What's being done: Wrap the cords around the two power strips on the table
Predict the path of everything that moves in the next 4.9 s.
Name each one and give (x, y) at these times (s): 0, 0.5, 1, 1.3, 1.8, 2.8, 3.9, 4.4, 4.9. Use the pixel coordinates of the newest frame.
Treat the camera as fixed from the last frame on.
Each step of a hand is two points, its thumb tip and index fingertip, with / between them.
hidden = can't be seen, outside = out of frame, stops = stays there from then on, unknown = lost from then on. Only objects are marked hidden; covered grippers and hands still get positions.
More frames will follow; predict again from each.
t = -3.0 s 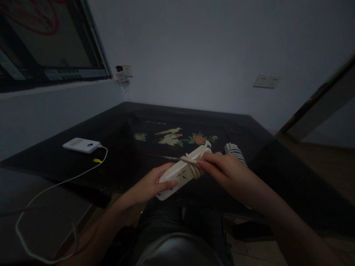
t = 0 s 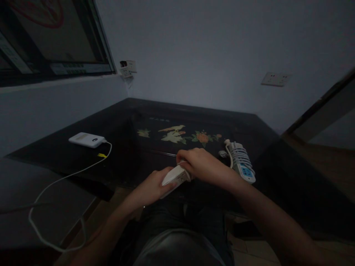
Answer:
cream Philips power strip with cord: (179, 176) (172, 156) (165, 150) (163, 151) (185, 176) (181, 149) (179, 152) (175, 149) (176, 151)
left hand: (177, 184)/(179, 175) (169, 168)/(169, 161) (161, 162)/(164, 154) (157, 161)/(167, 156) (159, 188)/(180, 178) (179, 160)/(178, 156) (176, 160)/(178, 156) (165, 156)/(174, 154) (166, 159)/(173, 156)
right hand: (182, 163)/(179, 164) (176, 161)/(176, 159) (182, 156)/(184, 166) (181, 159)/(185, 168) unknown

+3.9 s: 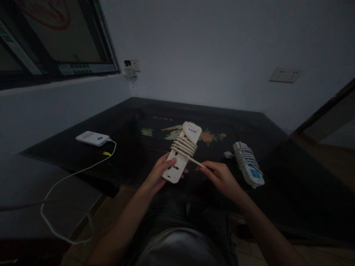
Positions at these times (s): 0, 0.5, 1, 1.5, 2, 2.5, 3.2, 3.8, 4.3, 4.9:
cream Philips power strip with cord: (182, 151) (178, 148) (179, 150) (208, 191) (211, 187) (212, 176) (217, 155) (222, 157) stops
white and blue power strip with cord: (248, 164) (248, 164) (248, 164) (248, 164) (248, 164) (248, 164) (248, 164) (248, 164) (248, 164) (274, 165)
left hand: (179, 159)/(181, 155) (168, 155)/(178, 154) (169, 158)/(177, 155) (186, 195)/(194, 185) (202, 186)/(201, 172) (205, 179)/(205, 177) (217, 159)/(218, 159) (225, 168)/(226, 167) (217, 153)/(214, 143) (220, 157)/(218, 144)
right hand: (201, 167)/(197, 172) (202, 179)/(203, 186) (218, 163)/(213, 166) (202, 176)/(199, 174) (195, 171)/(190, 172) (209, 167)/(203, 161) (218, 166)/(225, 152) (229, 164)/(229, 153) (223, 166)/(223, 157) (238, 159)/(236, 151)

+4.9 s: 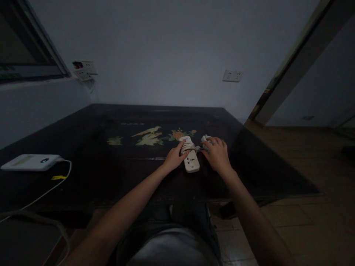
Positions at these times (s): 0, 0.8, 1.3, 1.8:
left hand: (188, 153)/(186, 141) (188, 153)/(189, 141) (191, 152)/(191, 141) (184, 145)/(182, 138)
right hand: (203, 152)/(201, 145) (197, 144)/(196, 142) (203, 140)/(199, 137) (215, 142)/(213, 137)

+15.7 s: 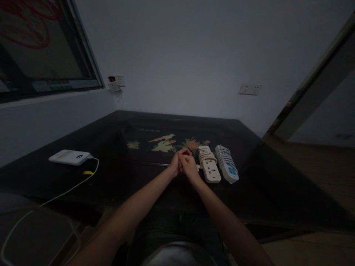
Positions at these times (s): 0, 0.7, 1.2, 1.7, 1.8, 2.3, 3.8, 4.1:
cream Philips power strip with cord: (209, 164) (209, 164) (209, 164) (206, 161) (207, 157) (195, 150) (185, 135) (187, 136)
left hand: (188, 152)/(188, 155) (186, 151)/(187, 153) (195, 163)/(198, 163) (196, 161)/(198, 160) (197, 159)/(198, 159) (195, 156)/(191, 152) (182, 145)/(181, 138) (185, 147)/(183, 140)
right hand: (178, 154)/(181, 166) (181, 153)/(183, 162) (200, 156)/(205, 147) (199, 156)/(202, 144) (200, 152)/(204, 141) (201, 145)/(203, 137) (201, 151)/(201, 145) (186, 164)/(185, 153)

